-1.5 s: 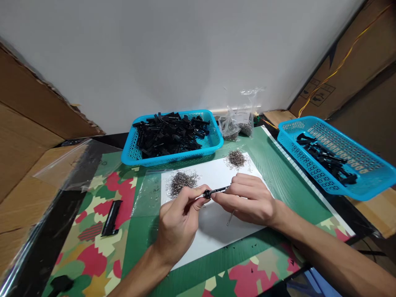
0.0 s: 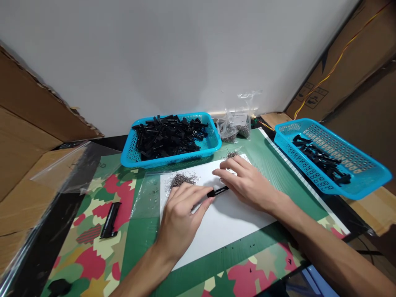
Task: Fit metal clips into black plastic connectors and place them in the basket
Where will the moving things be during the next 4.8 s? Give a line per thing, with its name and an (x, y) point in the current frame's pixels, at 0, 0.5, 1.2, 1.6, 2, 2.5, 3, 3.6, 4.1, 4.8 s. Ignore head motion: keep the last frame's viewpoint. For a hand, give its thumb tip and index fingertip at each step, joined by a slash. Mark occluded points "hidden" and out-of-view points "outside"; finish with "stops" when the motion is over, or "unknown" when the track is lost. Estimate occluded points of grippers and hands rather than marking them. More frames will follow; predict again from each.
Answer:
black plastic connector: (218, 191) (217, 194) (214, 197) (214, 197) (218, 189) (203, 179) (188, 170) (192, 170) (193, 172) (195, 172)
thin metal pick tool: hidden hidden (220, 176) (219, 183) (230, 170) hidden hidden hidden hidden hidden
left hand: (210, 196)/(214, 190) (210, 198)/(216, 197) (210, 200)/(219, 199) (211, 200)/(218, 204) (209, 196)/(213, 190) (200, 186)/(199, 178) (190, 179)/(188, 173) (192, 180)/(192, 174) (194, 181)/(194, 175) (196, 182)/(196, 177)
right hand: (224, 177)/(215, 177) (216, 178)/(220, 189) (214, 181)/(216, 194) (216, 187)/(217, 197) (226, 174)/(224, 184) (241, 163)/(244, 167) (239, 174)/(240, 176) (236, 163)/(238, 160) (235, 163)/(229, 161) (237, 163)/(234, 164)

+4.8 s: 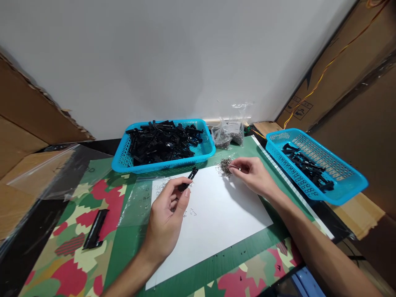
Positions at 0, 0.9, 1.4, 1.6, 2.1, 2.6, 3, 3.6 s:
black plastic connector: (189, 179) (209, 197) (214, 205) (214, 206) (216, 207) (218, 210) (216, 208) (214, 202)
left hand: (189, 189)/(190, 184) (209, 207)/(212, 201) (216, 219)/(221, 215) (216, 220)/(220, 217) (216, 222)/(219, 219) (216, 224)/(222, 221) (214, 222)/(219, 217) (214, 214)/(216, 211)
right hand: (231, 170)/(228, 171) (220, 180)/(220, 182) (218, 190)/(217, 193) (218, 191)/(219, 194) (221, 193)/(223, 198) (221, 193)/(224, 198) (220, 192)/(223, 198) (222, 180)/(217, 189)

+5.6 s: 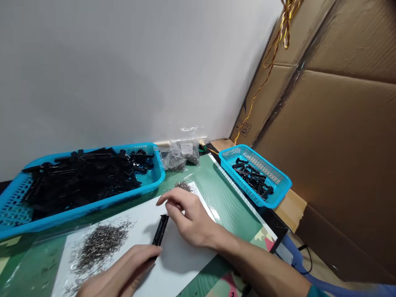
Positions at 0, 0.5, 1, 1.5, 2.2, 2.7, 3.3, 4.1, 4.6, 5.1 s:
black plastic connector: hidden hidden hidden hidden hidden (114, 253) (170, 281) (173, 289) (130, 250) (148, 267)
right hand: (164, 207)/(156, 212) (219, 166)/(219, 170) (231, 157)/(232, 157) (207, 145)/(208, 152) (124, 173)/(128, 162) (130, 250)/(109, 265) (178, 232)/(169, 236) (147, 277)/(143, 279) (148, 266)/(157, 258) (148, 278)/(150, 276)

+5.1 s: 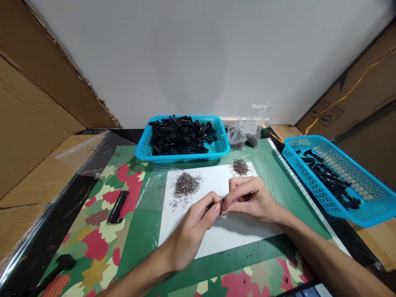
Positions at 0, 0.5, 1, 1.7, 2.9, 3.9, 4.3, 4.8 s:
black plastic connector: (218, 205) (212, 189) (212, 189) (216, 195) (219, 198) (215, 206) (226, 192) (227, 193)
thin metal pick tool: hidden hidden hidden (246, 237) (245, 226) (244, 226) (248, 219) (247, 193)
left hand: (221, 203)/(219, 219) (215, 197)/(213, 208) (211, 199)/(210, 197) (205, 206)/(207, 204) (206, 194)/(206, 200) (209, 193)/(207, 201) (212, 198)/(216, 191) (213, 201)/(218, 194)
right hand: (222, 212)/(221, 211) (218, 200)/(215, 202) (225, 199)/(224, 205) (229, 215)/(216, 212) (226, 206)/(217, 208) (228, 207)/(218, 207) (235, 199)/(224, 199) (236, 197)/(227, 189)

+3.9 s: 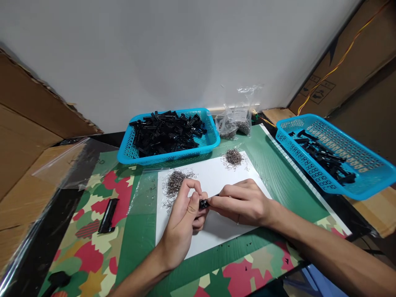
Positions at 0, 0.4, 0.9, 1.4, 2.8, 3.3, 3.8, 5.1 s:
black plastic connector: (207, 203) (217, 187) (219, 188) (219, 193) (217, 197) (216, 200) (214, 197) (209, 182)
thin metal pick tool: (238, 219) (242, 212) (238, 185) hidden (219, 179) (219, 180) (223, 182) hidden
left hand: (199, 191)/(199, 199) (204, 196)/(207, 187) (206, 198)/(210, 190) (207, 201)/(210, 197) (209, 202)/(213, 205) (209, 203)/(212, 207) (209, 202)/(213, 202) (204, 192)/(198, 186)
right hand: (220, 202)/(210, 204) (226, 193)/(215, 195) (227, 191)/(217, 185) (231, 172)/(219, 168) (209, 183)/(215, 194) (208, 187)/(213, 198) (213, 185)/(213, 195) (241, 164)/(238, 167)

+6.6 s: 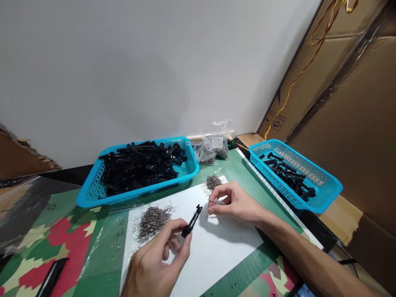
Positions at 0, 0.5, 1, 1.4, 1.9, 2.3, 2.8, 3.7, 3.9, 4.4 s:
black plastic connector: (192, 221) (193, 222) (195, 224) (201, 231) (208, 235) (208, 236) (210, 238) (205, 231) stops
left hand: (189, 236)/(184, 228) (189, 238)/(188, 229) (189, 241)/(192, 232) (197, 247)/(206, 239) (197, 253)/(211, 250) (190, 254)/(209, 252) (191, 256)/(210, 254) (193, 245)/(203, 241) (192, 245)/(209, 230) (194, 245)/(209, 229)
right hand: (205, 217)/(209, 210) (207, 212)/(210, 209) (210, 215)/(209, 215) (215, 215)/(213, 214) (223, 221)/(223, 217) (224, 223)/(226, 218) (225, 225)/(227, 221) (215, 220)/(229, 213) (214, 222)/(229, 212) (218, 195)/(224, 209)

